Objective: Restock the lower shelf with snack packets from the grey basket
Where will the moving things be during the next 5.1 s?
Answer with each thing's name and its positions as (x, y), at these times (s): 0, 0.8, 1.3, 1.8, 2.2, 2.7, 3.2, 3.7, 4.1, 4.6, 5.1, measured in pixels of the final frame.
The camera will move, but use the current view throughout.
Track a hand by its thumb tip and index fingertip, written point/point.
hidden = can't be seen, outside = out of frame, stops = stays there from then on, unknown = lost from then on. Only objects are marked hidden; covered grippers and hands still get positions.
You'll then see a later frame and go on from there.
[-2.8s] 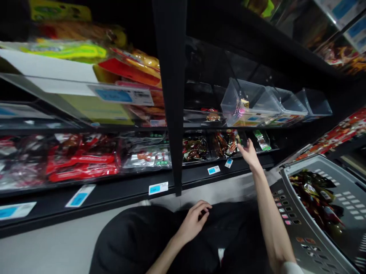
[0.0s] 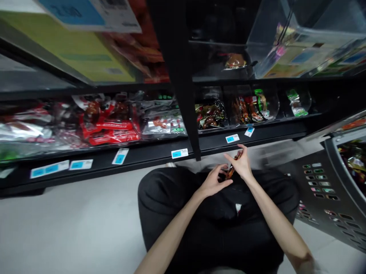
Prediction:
red-topped brown snack packet: (231, 167) (228, 161) (227, 159) (227, 161) (228, 161) (228, 161) (228, 159) (225, 158) (223, 157) stops
left hand: (231, 181)/(230, 167) (230, 179)/(224, 167) (227, 176)/(222, 167) (227, 175)/(222, 169) (227, 175)/(223, 169) (228, 177)/(222, 169) (226, 175)/(221, 169) (225, 170)/(218, 168) (220, 165)/(219, 156) (216, 161)/(224, 165) (221, 168)/(222, 158)
right hand: (225, 154)/(236, 145) (236, 151)/(238, 157) (236, 150)/(236, 154) (237, 150)/(238, 155) (237, 150)/(238, 155) (238, 149)/(239, 154) (236, 150)/(237, 154) (226, 158)/(231, 152) (229, 160)/(227, 159) (224, 163)/(233, 159) (222, 163)/(224, 156)

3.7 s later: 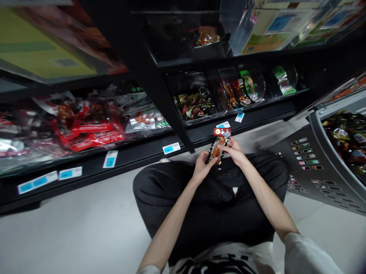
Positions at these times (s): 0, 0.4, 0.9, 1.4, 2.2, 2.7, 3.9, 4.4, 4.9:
red-topped brown snack packet: (218, 146) (215, 146) (214, 147) (213, 146) (253, 99) (236, 87) hidden hidden hidden
left hand: (218, 157)/(212, 157) (212, 153)/(211, 145) (207, 150)/(217, 153) (214, 156)/(214, 146) (221, 169)/(222, 150) (221, 164)/(220, 151) (218, 159)/(215, 154) (215, 159)/(215, 155) (215, 156)/(216, 153)
right hand: (218, 146)/(222, 140) (219, 147)/(218, 146) (215, 151)/(224, 145) (214, 150)/(215, 144) (244, 110)/(251, 103) (249, 155)/(247, 150) (357, 162)/(361, 158) (353, 163)/(347, 158) outside

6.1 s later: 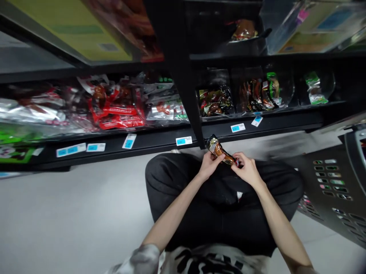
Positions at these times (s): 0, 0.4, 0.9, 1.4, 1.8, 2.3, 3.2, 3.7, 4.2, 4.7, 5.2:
red-topped brown snack packet: (221, 152) (228, 159) (235, 166) (232, 167) (229, 170) (230, 165) (227, 166) (228, 165) (228, 165) (228, 165) (225, 154)
left hand: (225, 154)/(222, 152) (224, 156)/(219, 150) (230, 163)/(230, 156) (231, 163)/(231, 163) (229, 160)/(227, 166) (229, 161)/(228, 158) (231, 165)/(234, 156) (233, 172)/(236, 155) (234, 176)/(236, 154) (234, 175)/(235, 155) (232, 167)/(231, 155)
right hand: (235, 164)/(233, 158) (240, 155)/(242, 153) (235, 161)/(240, 159) (234, 158)/(234, 158) (234, 159)/(234, 160) (237, 154)/(239, 158) (236, 157)/(237, 155) (237, 155)/(239, 154) (237, 155)/(240, 153) (237, 155)/(240, 154) (234, 165)/(233, 158)

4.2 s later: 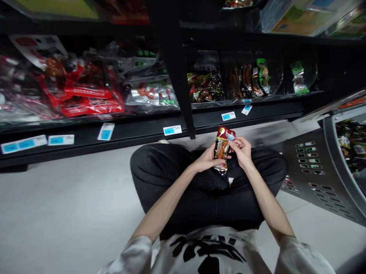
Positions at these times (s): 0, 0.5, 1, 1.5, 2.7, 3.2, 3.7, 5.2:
red-topped brown snack packet: (222, 150) (222, 150) (219, 140) (248, 130) (275, 63) hidden hidden hidden
left hand: (227, 162)/(228, 141) (227, 161)/(227, 142) (225, 154)/(223, 143) (223, 148)/(229, 148) (223, 153)/(223, 152) (223, 152)/(222, 153) (223, 151)/(225, 152) (222, 147)/(221, 143)
right hand: (229, 142)/(231, 141) (229, 142)/(231, 141) (226, 152)/(225, 146) (242, 145)/(241, 139) (346, 185)/(336, 168) unknown

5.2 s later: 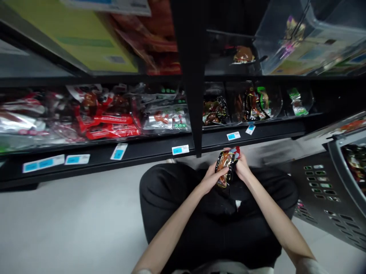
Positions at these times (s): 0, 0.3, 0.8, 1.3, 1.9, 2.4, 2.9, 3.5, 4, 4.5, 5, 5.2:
red-topped brown snack packet: (224, 167) (218, 161) (216, 158) (217, 159) (216, 159) (217, 158) (216, 159) (212, 156) (218, 165) (223, 173) stops
left hand: (229, 168)/(228, 164) (225, 163)/(223, 159) (220, 160)/(220, 161) (218, 160)/(219, 160) (218, 159)/(219, 159) (219, 160)/(219, 159) (225, 165)/(222, 161) (223, 164)/(218, 160) (221, 159)/(219, 163) (221, 160)/(229, 168) (228, 169)/(226, 164) (227, 168)/(226, 165)
right hand: (229, 154)/(227, 151) (233, 151)/(223, 155) (235, 152)/(232, 152) (241, 150)/(236, 150) (238, 151)/(233, 152) (229, 158)/(229, 157) (228, 160)/(228, 156) (225, 163)/(225, 156) (227, 161)/(228, 157) (227, 159)/(232, 155) stops

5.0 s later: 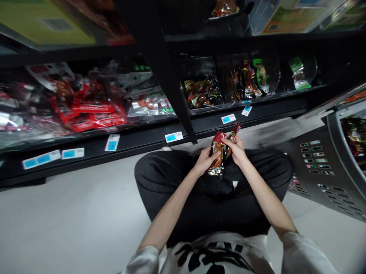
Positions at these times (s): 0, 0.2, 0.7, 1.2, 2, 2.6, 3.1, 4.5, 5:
red-topped brown snack packet: (217, 154) (216, 154) (217, 153) (216, 153) (209, 149) (216, 154) (217, 153) (212, 148) (212, 150)
red-topped brown snack packet: (231, 141) (231, 141) (231, 141) (228, 144) (225, 145) (228, 143) (229, 143) (221, 149) (219, 151)
left hand: (222, 152)/(221, 147) (221, 151)/(220, 148) (221, 150)/(221, 149) (220, 149)/(219, 145) (209, 142)/(209, 142) (215, 144)/(219, 146) (221, 151)/(218, 146) (213, 144)/(208, 146) (215, 146)/(214, 141)
right hand: (223, 139)/(228, 138) (222, 140)/(227, 139) (222, 140)/(227, 139) (225, 136)/(225, 136) (220, 140)/(223, 140) (218, 143)/(225, 139) (220, 140)/(227, 139) (215, 146)/(221, 141) (213, 148)/(223, 148)

